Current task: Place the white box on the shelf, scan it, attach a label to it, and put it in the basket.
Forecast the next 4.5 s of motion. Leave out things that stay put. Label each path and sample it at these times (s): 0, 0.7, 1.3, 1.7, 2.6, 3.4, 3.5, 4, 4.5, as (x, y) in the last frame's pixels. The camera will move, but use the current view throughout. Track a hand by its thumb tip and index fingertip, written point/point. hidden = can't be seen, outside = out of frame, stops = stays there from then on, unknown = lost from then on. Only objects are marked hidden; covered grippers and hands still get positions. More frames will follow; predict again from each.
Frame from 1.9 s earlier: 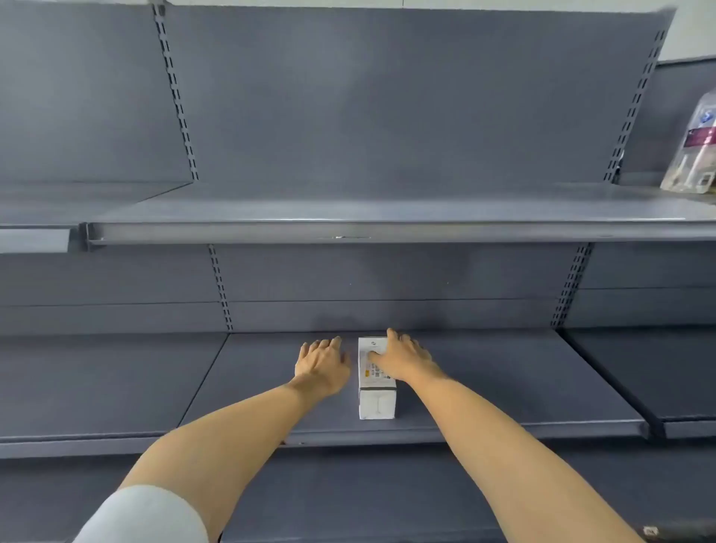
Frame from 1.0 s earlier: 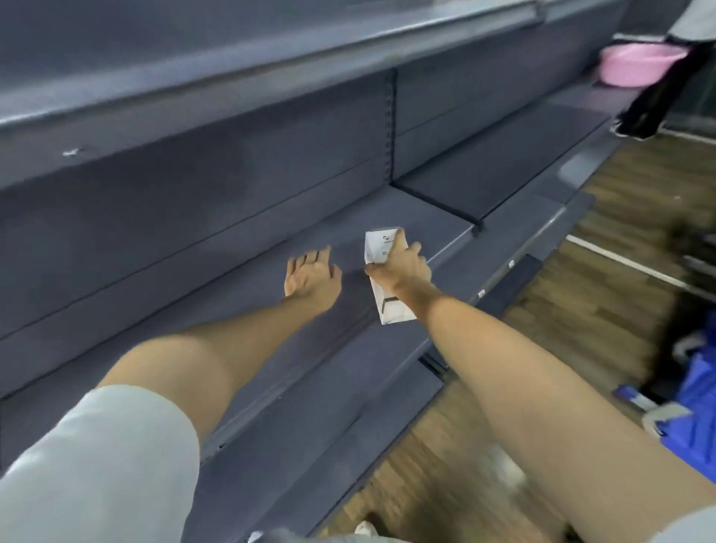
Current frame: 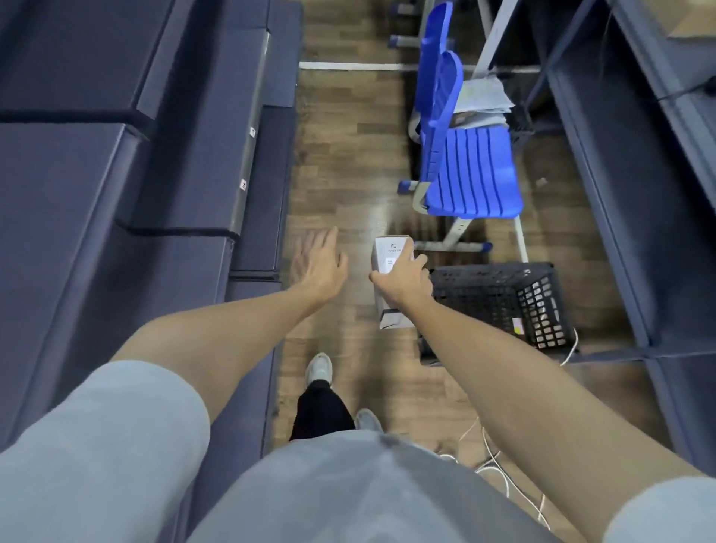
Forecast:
small white box: (393, 283) (439, 203) (564, 175) (632, 165) outside outside outside outside outside
left hand: (338, 250)/(331, 225) (423, 130)/(425, 119) (560, 100)/(577, 81) (623, 89)/(638, 73) outside outside outside outside outside
right hand: (374, 274)/(410, 242) (428, 179)/(470, 179) (558, 154)/(613, 159) (630, 145)/(688, 151) outside outside outside outside outside

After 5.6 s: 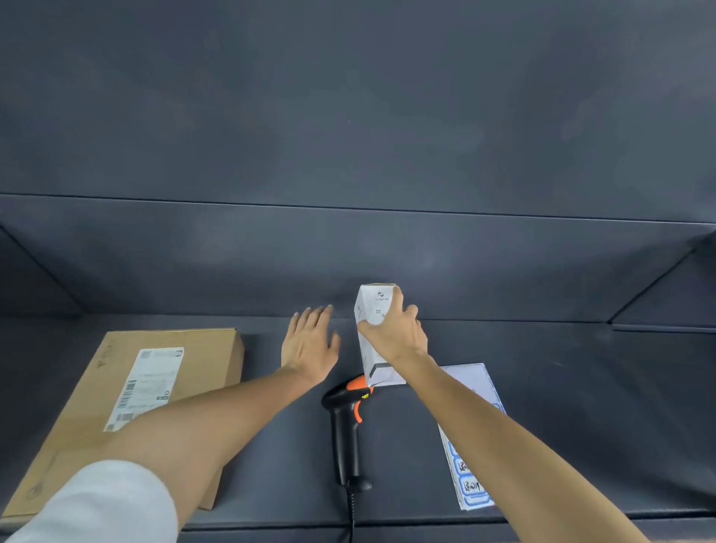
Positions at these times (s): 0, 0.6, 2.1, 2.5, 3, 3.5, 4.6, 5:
small white box: (379, 335) (389, 351) (331, 471) (328, 474) (282, 472) (301, 466) (317, 471) (326, 469)
black and orange barcode scanner: (346, 425) (346, 425) (346, 425) (346, 425) (345, 446) (405, 485) outside outside
left hand: (331, 329)/(327, 302) (330, 326)/(327, 299) (309, 458)/(298, 410) (309, 452)/(286, 385) (268, 432)/(236, 383) (286, 429)/(256, 385) (314, 441)/(296, 403) (311, 440)/(296, 399)
right hand: (363, 323)/(393, 289) (368, 322)/(391, 302) (391, 384)/(398, 369) (368, 412)/(379, 381) (323, 433)/(353, 410) (383, 430)/(411, 415) (337, 496)/(337, 496) (366, 481)/(368, 480)

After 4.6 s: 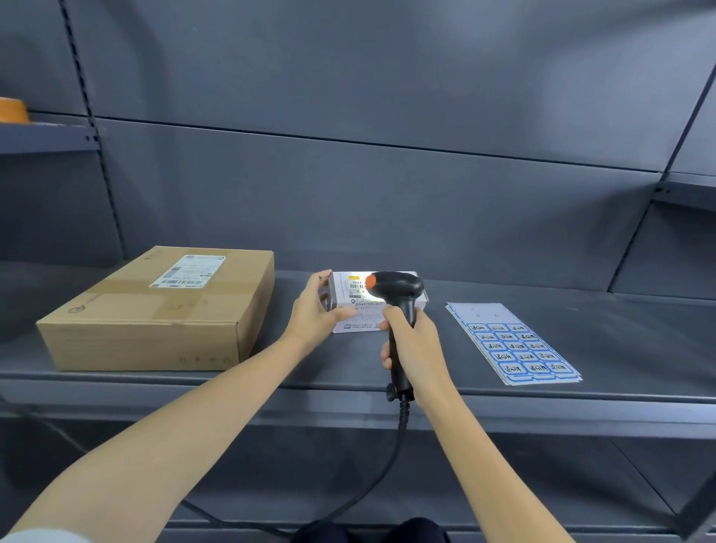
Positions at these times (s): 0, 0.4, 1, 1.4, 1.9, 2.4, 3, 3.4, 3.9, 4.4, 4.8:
black and orange barcode scanner: (398, 325) (422, 313) (441, 315) (441, 319) (435, 327) stops
sheet of blue labels with handwriting: (512, 343) (512, 343) (512, 343) (512, 343) (517, 344) (485, 244) (349, 257) (346, 263) (344, 264) (345, 259) (330, 249)
single blue-bordered label: hidden hidden hidden hidden hidden (509, 285) (384, 268) (366, 273) (365, 278) (385, 278) (394, 261)
left hand: (353, 309)/(337, 277) (351, 308)/(336, 277) (322, 303)/(318, 283) (322, 306)/(307, 275) (327, 286)/(310, 251) (380, 244)/(357, 239) (361, 275)/(362, 257) (370, 281)/(370, 265) (370, 286)/(366, 265) (356, 279)/(341, 250) (341, 272)/(326, 242)
right hand: (386, 310)/(383, 322) (413, 293)/(414, 305) (417, 318)/(432, 321) (440, 300)/(454, 315) (532, 349)/(558, 352) (494, 253)/(490, 248) (389, 266)/(393, 252) (377, 277)/(380, 264) (382, 277)/(380, 275) (391, 272)/(388, 274) (407, 262)/(398, 261)

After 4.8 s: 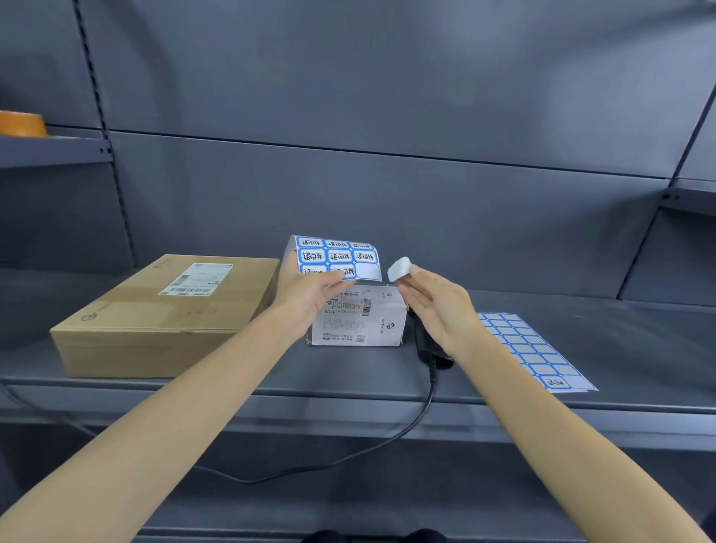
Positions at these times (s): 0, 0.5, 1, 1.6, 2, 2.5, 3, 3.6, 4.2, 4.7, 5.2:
small white box: (358, 316) (358, 316) (358, 316) (358, 316) (360, 317) (358, 298) (514, 291) outside outside outside outside
sheet of blue labels with handwriting: (335, 257) (304, 241) (316, 241) (504, 267) (519, 345) (518, 352) stops
single blue-bordered label: (398, 269) (386, 284) (374, 298) (374, 298) (376, 299) (375, 285) (538, 277) outside outside outside hidden
left hand: (345, 280)/(331, 250) (318, 263)/(299, 228) (330, 264)/(316, 229) (365, 286)/(313, 237) (357, 316)/(313, 268) (351, 307)/(304, 261) (510, 302)/(450, 254) outside/(697, 449) outside outside outside
right hand: (411, 270)/(402, 269) (381, 287)/(379, 292) (387, 261)/(388, 282) (526, 285)/(514, 282) (537, 344)/(542, 354) (510, 327)/(518, 319) (570, 266)/(535, 288) outside outside outside outside

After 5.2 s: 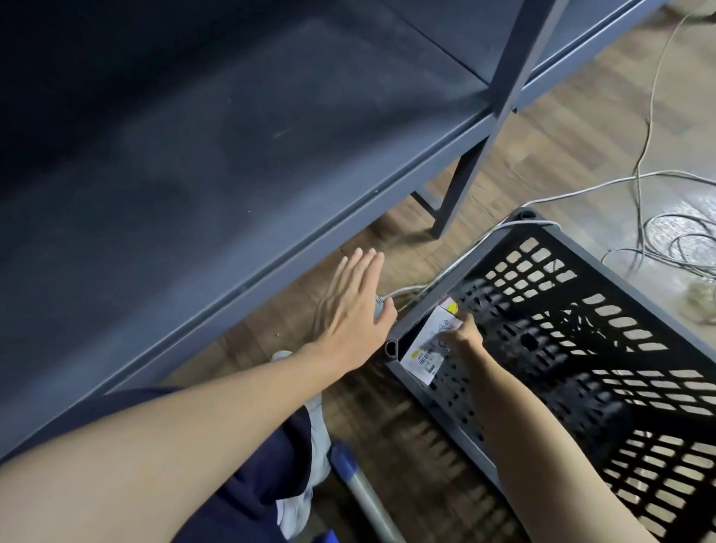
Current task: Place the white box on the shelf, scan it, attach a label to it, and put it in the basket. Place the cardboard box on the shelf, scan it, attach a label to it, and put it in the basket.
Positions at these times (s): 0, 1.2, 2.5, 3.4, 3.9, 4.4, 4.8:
small white box: (431, 345) (439, 518) hidden hidden hidden hidden hidden
left hand: (389, 294)/(379, 246) (666, 202)/outside unknown
right hand: (441, 337)/(455, 320) (624, 172)/(681, 113) unknown

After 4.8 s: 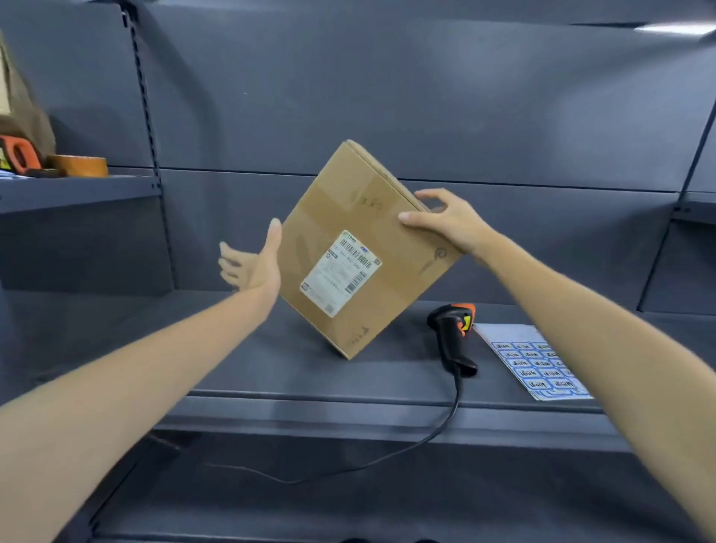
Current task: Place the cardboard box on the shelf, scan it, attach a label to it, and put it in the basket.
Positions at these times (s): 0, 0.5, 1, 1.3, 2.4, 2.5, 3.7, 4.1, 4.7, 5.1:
black and orange barcode scanner: (452, 337) (452, 337) (452, 337) (452, 329) (400, 328) (398, 329) (479, 322) (455, 338) (449, 341) (449, 341)
brown cardboard box: (360, 249) (357, 271) (346, 280) (356, 278) (377, 277) (377, 277) (369, 286) (354, 323) (358, 335) (358, 334)
left hand: (269, 221)/(225, 247) (288, 245)/(294, 260) (289, 267)/(285, 271) (300, 266)/(293, 269) (323, 273)/(328, 278) (323, 272)/(326, 277) (319, 269)/(321, 290) (303, 292)/(286, 316) (310, 299)/(292, 325) (309, 298)/(293, 325)
right hand: (400, 216)/(413, 195) (381, 205)/(380, 192) (445, 286)/(452, 283) (430, 338)/(456, 337) (379, 332)/(381, 332) (375, 331)/(379, 332) (457, 318)/(468, 323) (439, 339)/(459, 348) (529, 339)/(548, 342) (569, 372)/(595, 376)

